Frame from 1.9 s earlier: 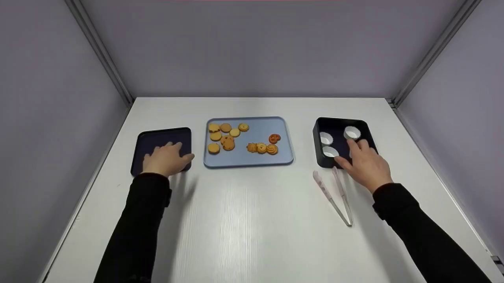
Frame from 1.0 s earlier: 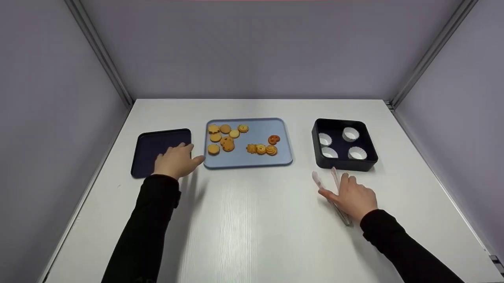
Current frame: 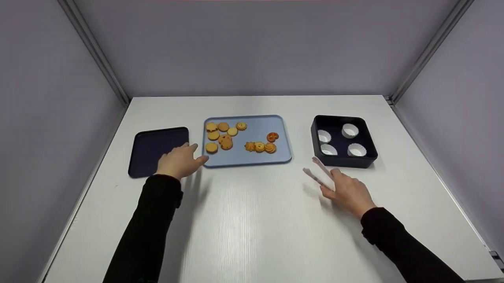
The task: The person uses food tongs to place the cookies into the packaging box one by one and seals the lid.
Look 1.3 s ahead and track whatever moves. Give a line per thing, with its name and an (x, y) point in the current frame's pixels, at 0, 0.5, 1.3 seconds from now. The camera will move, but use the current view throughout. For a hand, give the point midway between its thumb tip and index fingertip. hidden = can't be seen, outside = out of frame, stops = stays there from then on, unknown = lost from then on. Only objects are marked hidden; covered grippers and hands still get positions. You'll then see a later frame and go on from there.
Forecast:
pink food tongs: (326, 180) (340, 159) (334, 151)
left hand: (200, 152) (203, 153) (227, 154)
right hand: (328, 183) (342, 162) (335, 156)

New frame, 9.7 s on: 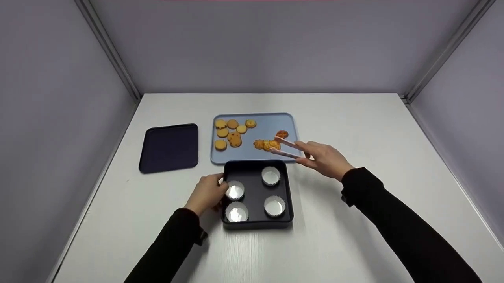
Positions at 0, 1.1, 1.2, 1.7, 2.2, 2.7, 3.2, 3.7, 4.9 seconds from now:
pink food tongs: (295, 152) (289, 171) (289, 171) (288, 171) (291, 170) (290, 170) (295, 149) (305, 135) (297, 143)
round swirl cookie: (275, 145) (269, 174) (268, 174) (270, 174) stops
right hand: (294, 154) (288, 175) (288, 175) (290, 175) (291, 174) (289, 172) (292, 151) (302, 135) (296, 144)

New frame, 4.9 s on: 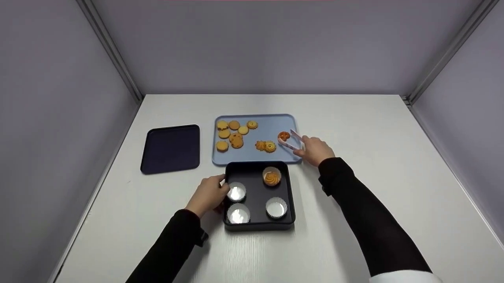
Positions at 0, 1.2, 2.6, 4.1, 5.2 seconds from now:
pink food tongs: (298, 145) (296, 144) (301, 150) (261, 178) (256, 183)
brown pretzel-shaped cookie: (283, 137) (283, 139) (287, 147) (240, 182) (238, 189)
right hand: (298, 146) (296, 149) (301, 154) (260, 181) (257, 185)

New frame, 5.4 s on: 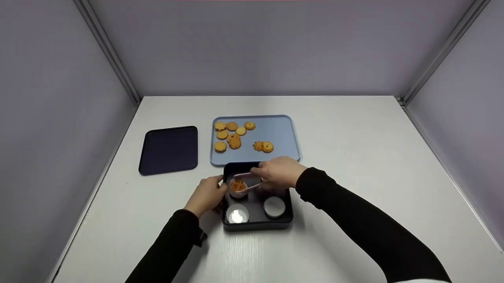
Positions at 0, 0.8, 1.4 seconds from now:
pink food tongs: (255, 180) (255, 177) (273, 153)
right hand: (257, 182) (258, 180) (268, 156)

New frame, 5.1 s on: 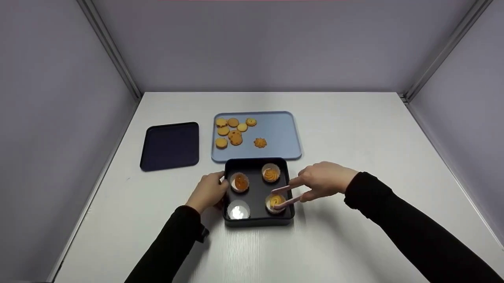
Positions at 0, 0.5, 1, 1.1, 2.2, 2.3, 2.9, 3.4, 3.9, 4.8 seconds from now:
pink food tongs: (295, 193) (295, 178) (290, 152) (289, 150) (279, 146) (278, 146) (275, 146) (274, 145) (275, 146) (280, 154)
flower-shaped cookie: (260, 142) (260, 142) (260, 142) (260, 142) (260, 142) (260, 142) (260, 142) (260, 142) (261, 144) (254, 152)
right hand: (299, 196) (296, 181) (287, 155) (286, 152) (278, 147) (278, 148) (274, 149) (273, 149) (275, 149) (276, 155)

